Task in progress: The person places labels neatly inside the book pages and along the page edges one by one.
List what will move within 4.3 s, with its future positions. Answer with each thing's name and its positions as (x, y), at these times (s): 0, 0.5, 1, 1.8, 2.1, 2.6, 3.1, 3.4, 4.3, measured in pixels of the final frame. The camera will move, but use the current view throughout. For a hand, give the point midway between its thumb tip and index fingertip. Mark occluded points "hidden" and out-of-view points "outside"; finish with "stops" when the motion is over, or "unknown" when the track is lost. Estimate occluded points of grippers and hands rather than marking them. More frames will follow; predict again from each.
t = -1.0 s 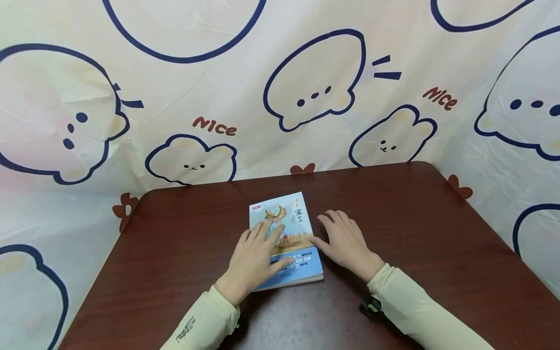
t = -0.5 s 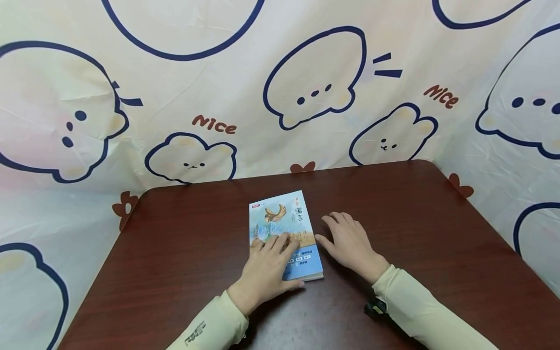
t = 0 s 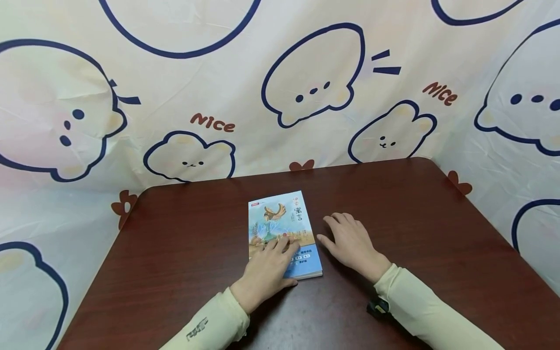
illustrated book with blue cover: (283, 238) (282, 238) (283, 237) (280, 234) (279, 235) (278, 236) (277, 236) (272, 236) (261, 238)
left hand: (294, 264) (294, 264) (295, 263) (281, 248) (269, 244) (256, 241) (247, 244) (241, 245) (248, 264)
right hand: (316, 228) (317, 229) (316, 231) (312, 236) (311, 240) (311, 240) (309, 241) stops

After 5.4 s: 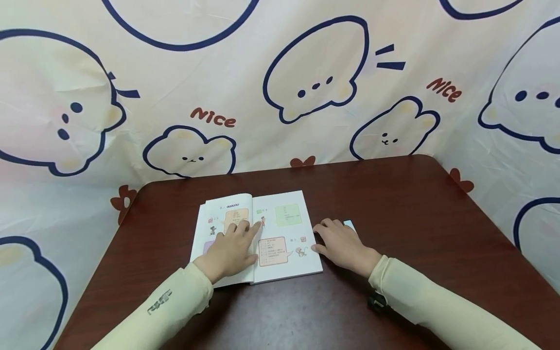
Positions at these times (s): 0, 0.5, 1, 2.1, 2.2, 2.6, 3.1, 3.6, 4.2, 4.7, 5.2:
right hand: (308, 240) (307, 239) (307, 239) (307, 240) (307, 241) (309, 240) (314, 237) (328, 229) (345, 230) (348, 235) (347, 236)

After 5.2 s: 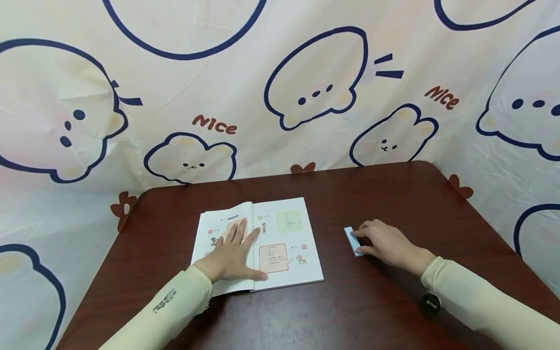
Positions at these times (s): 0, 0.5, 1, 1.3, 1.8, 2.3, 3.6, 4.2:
light blue sticky label pad: (353, 241) (354, 242) (355, 242) (354, 242) (354, 242) (354, 243) (349, 240) (353, 254)

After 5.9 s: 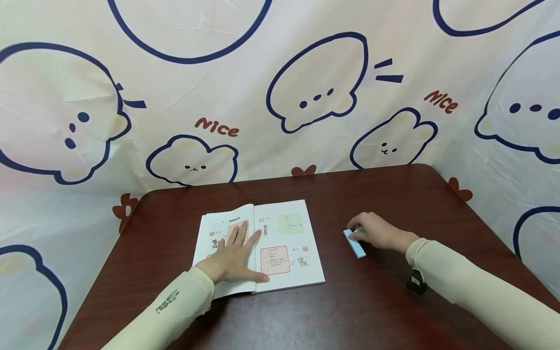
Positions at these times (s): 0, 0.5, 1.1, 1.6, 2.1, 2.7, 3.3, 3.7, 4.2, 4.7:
light blue sticky label pad: (354, 244) (355, 242) (355, 242) (355, 243) (351, 242) (348, 244) (353, 244) (351, 245) (345, 242) (336, 239)

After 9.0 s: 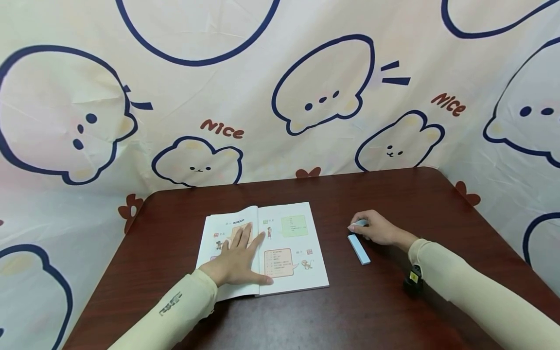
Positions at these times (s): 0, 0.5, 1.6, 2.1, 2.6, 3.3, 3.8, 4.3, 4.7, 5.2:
single light blue sticky label: (359, 224) (359, 223) (356, 219) (348, 222) (343, 224) (343, 223) (341, 223) (333, 223) (325, 225) (317, 226)
right hand: (345, 230) (345, 230) (343, 221) (343, 221) (337, 225) (336, 223) (331, 226) (326, 226) (318, 227) (309, 230)

